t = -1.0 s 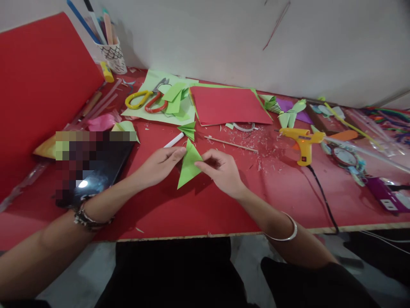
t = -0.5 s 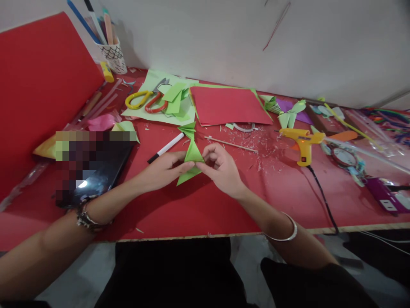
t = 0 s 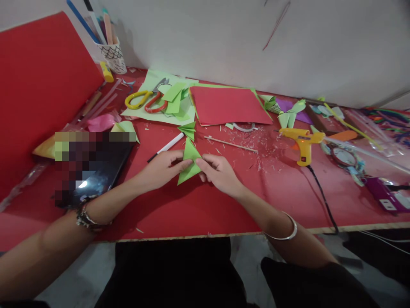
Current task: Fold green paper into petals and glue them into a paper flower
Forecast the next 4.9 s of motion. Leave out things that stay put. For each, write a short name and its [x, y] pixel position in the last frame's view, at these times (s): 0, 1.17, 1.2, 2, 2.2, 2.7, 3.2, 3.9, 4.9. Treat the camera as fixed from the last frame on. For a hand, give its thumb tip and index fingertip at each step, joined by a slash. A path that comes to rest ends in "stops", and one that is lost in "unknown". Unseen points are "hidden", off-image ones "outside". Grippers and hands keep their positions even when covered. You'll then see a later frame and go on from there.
folded green paper petal: [190, 163] [184, 170] [184, 170] [188, 159] [188, 159] [188, 160] [187, 158] [184, 156] [183, 155]
left hand: [194, 161]/[189, 169] [192, 154]/[180, 175] [192, 154]/[181, 175] [188, 168]/[193, 178] [188, 168]/[192, 181] [190, 170]/[198, 183] [198, 169]/[189, 186] [196, 167]/[187, 187] [195, 164]/[193, 180]
right hand: [195, 161]/[202, 171] [203, 164]/[191, 163] [202, 165]/[191, 164] [198, 163]/[206, 165] [198, 161]/[206, 163] [198, 161]/[205, 165] [198, 163]/[203, 165] [197, 162]/[201, 168] [197, 162]/[196, 175]

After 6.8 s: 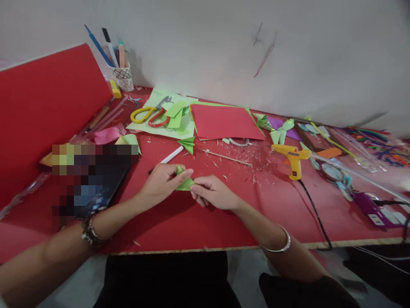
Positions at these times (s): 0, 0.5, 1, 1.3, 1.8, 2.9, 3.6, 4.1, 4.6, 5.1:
folded green paper petal: [184, 181] [202, 177] [198, 166] [186, 185] [182, 187] [198, 184] [204, 186] [208, 196] stops
folded green paper petal: [188, 145] [188, 145] [188, 145] [188, 145] [188, 145] [201, 148] [203, 168] stops
thin wooden stick: [227, 157] [227, 157] [227, 157] [227, 157] [227, 157] hidden hidden hidden [215, 154] [228, 156]
left hand: [192, 170]/[177, 185] [195, 174]/[194, 192] [192, 170]/[195, 188] [193, 172]/[183, 187] [187, 166]/[176, 180] [191, 174]/[196, 176] [195, 185]/[193, 188] [194, 194]/[199, 196] [195, 197]/[194, 198] [199, 198]/[195, 196]
right hand: [190, 187]/[196, 199] [205, 163]/[207, 177] [200, 169]/[202, 183] [193, 180]/[199, 196] [188, 176]/[193, 187] [203, 148]/[198, 147] [208, 165]/[203, 164] [205, 164]/[201, 163] [219, 154]/[216, 150] [233, 156]/[231, 159]

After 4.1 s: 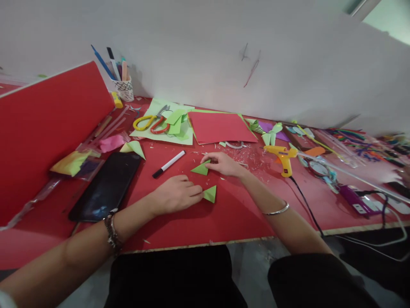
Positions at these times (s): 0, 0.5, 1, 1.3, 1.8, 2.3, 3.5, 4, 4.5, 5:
thin wooden stick: hidden [214, 156] [225, 157] [226, 166] [215, 193] [210, 195] [208, 193] hidden hidden hidden
right hand: [205, 166]/[201, 166] [218, 156]/[214, 152] [230, 158]/[228, 160] [236, 171]/[228, 168] [216, 195]/[210, 194] [212, 197]/[209, 198] [210, 192]/[207, 196] [210, 190]/[209, 194] [210, 192]/[208, 194] [210, 194]/[211, 198]

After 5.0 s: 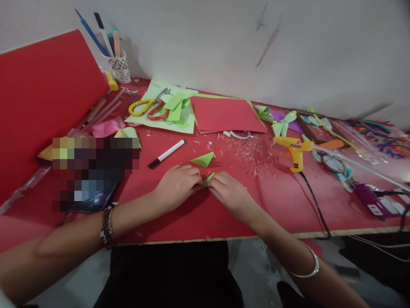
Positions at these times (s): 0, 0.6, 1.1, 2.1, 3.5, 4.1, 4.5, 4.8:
folded green paper petal: [208, 180] [209, 183] [207, 183] [207, 178] [202, 182] [205, 178] [202, 179] [199, 176]
left hand: [202, 186]/[200, 185] [206, 184]/[203, 183] [207, 189]/[202, 186] [202, 178]/[197, 178] [200, 180]/[186, 192] [194, 180]/[186, 181] [200, 178]/[186, 190] [200, 173]/[182, 186]
right hand: [209, 187]/[210, 191] [210, 186]/[209, 186] [209, 185]/[209, 186] [210, 180]/[207, 183] [204, 185]/[207, 187] [205, 185]/[203, 188] [204, 182]/[205, 181] [205, 176]/[208, 177]

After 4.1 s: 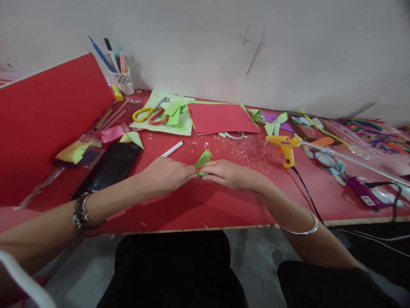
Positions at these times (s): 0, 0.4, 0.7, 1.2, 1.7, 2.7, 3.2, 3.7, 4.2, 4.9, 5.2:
folded green paper petal: [202, 174] [199, 173] [196, 171] [198, 173] [197, 177] [198, 176] [197, 176] [198, 176] [199, 177] [172, 161] [172, 162]
thin wooden stick: hidden hidden hidden hidden hidden [206, 169] [204, 167] [205, 168] [203, 174] [219, 133] [212, 138]
left hand: [192, 176]/[185, 178] [197, 171]/[184, 183] [196, 167]/[181, 179] [187, 173]/[183, 178] [198, 177]/[176, 192] [191, 178]/[175, 199] [194, 180]/[175, 201] [195, 179]/[174, 201] [194, 181]/[178, 207] [170, 165]/[166, 181] [166, 165]/[157, 164]
right hand: [202, 179]/[201, 183] [201, 176]/[202, 177] [202, 170]/[205, 173] [198, 177]/[204, 181] [200, 178]/[207, 178] [201, 169]/[191, 163] [192, 172]/[190, 159] [194, 170]/[190, 159] [202, 161]/[201, 156] [231, 141]/[226, 141] [221, 149]/[220, 152]

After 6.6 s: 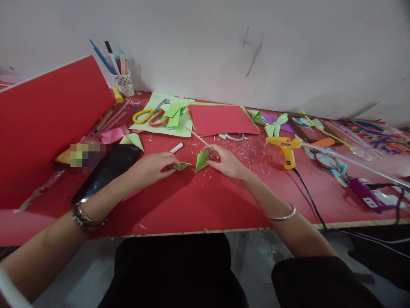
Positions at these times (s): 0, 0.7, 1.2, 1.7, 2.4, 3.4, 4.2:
folded green paper petal: [202, 160] [204, 162] [204, 159] [203, 161] [202, 168] [204, 162] [206, 173]
thin wooden stick: [204, 142] [204, 143] [209, 141] [197, 175] [200, 179] [214, 143] [208, 155]
left hand: [176, 169]/[179, 171] [177, 169]/[179, 169] [175, 158]/[175, 159] [175, 160]/[176, 149] [178, 170]/[180, 153] [181, 176]/[180, 178] [179, 171]/[179, 170]
right hand: [209, 162]/[203, 150] [208, 158]/[211, 161] [211, 160]/[214, 160] [211, 171]/[209, 174] [212, 174]/[211, 179] [213, 162]/[215, 165] [214, 169]/[218, 172]

